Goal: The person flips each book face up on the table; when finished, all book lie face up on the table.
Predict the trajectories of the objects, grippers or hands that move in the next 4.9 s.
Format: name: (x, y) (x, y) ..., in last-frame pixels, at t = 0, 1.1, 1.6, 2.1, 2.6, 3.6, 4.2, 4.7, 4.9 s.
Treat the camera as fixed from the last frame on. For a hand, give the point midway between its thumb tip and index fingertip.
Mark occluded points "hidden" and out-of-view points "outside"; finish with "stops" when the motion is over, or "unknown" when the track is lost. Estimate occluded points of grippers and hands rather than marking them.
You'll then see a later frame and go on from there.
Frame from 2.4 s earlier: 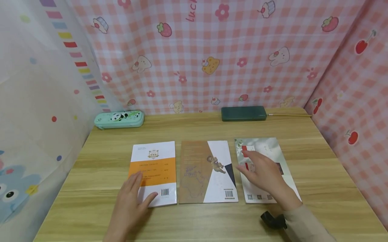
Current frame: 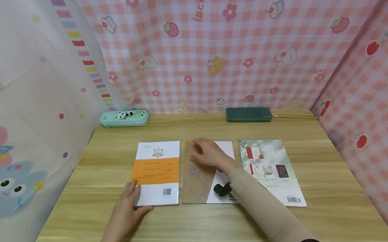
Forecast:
orange and white illustrated paperback: (157, 172) (157, 172) (157, 172) (155, 171) (155, 172) (148, 162) (144, 166) (142, 167) (143, 169)
left hand: (148, 192) (141, 194) (140, 194) (139, 194) (139, 195) (126, 193) (124, 193) (119, 191) (119, 191)
right hand: (191, 146) (179, 147) (178, 142) (177, 144) (178, 144) (172, 128) (169, 129) (161, 133) (160, 137)

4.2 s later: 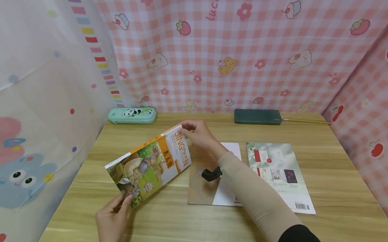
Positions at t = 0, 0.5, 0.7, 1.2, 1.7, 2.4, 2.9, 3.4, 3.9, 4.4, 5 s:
orange and white illustrated paperback: (152, 164) (149, 165) (150, 167) (152, 173) (152, 174) (152, 174) (155, 172) (158, 169) stops
left hand: (131, 190) (126, 188) (126, 188) (127, 189) (119, 183) (122, 171) (127, 176) (135, 184) (138, 188) (140, 189) (141, 185)
right hand: (177, 128) (169, 132) (167, 136) (164, 142) (170, 149) (185, 164) (184, 157) (184, 145) (183, 142) (182, 140) (185, 139)

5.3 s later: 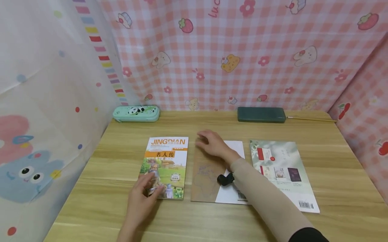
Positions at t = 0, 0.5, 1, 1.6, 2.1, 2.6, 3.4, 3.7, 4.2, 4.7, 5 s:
brown and white Da Vinci art book: (219, 171) (219, 171) (219, 171) (219, 171) (219, 171) (220, 171) (221, 170) (223, 168) (226, 161) (226, 152) (223, 152)
left hand: (160, 177) (183, 177) (195, 177) (202, 180) (202, 181) (203, 184) (204, 185) (205, 188) (204, 185) (200, 178) (199, 177)
right hand: (195, 137) (207, 140) (221, 138) (232, 140) (233, 145) (236, 139) (241, 142) (243, 141) (247, 131) (250, 121) (249, 119)

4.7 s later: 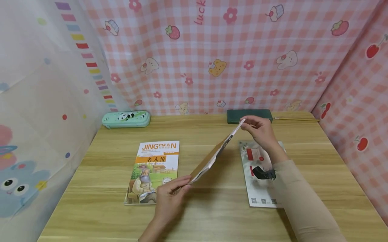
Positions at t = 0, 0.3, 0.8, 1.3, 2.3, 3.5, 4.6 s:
brown and white Da Vinci art book: (216, 153) (213, 154) (206, 158) (205, 163) (204, 167) (210, 171) (212, 168)
left hand: (191, 181) (190, 179) (180, 173) (184, 174) (175, 159) (180, 167) (191, 184)
right hand: (237, 122) (236, 120) (224, 122) (212, 133) (222, 148) (233, 142) (221, 142)

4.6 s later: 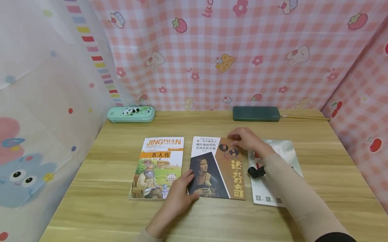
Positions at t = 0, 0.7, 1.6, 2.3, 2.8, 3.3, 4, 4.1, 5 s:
left hand: (195, 181) (198, 177) (214, 170) (232, 175) (246, 181) (252, 187) (252, 189) stops
right hand: (226, 140) (230, 139) (249, 139) (263, 143) (273, 143) (281, 143) (289, 145) (288, 146) (298, 146)

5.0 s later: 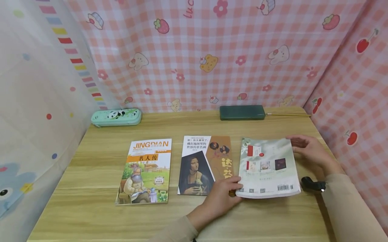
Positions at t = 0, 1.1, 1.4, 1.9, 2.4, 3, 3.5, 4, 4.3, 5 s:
white magazine with pale green back: (267, 166) (265, 146) (261, 151) (256, 162) (256, 164) (256, 164) (255, 164) (257, 161) (256, 161) (260, 162)
left hand: (240, 188) (233, 170) (233, 175) (230, 188) (227, 174) (222, 153) (225, 145) (226, 150) (227, 155) (234, 167)
right hand: (282, 142) (289, 125) (283, 126) (270, 138) (269, 142) (277, 159) (280, 167) (284, 165) (286, 156) (273, 141)

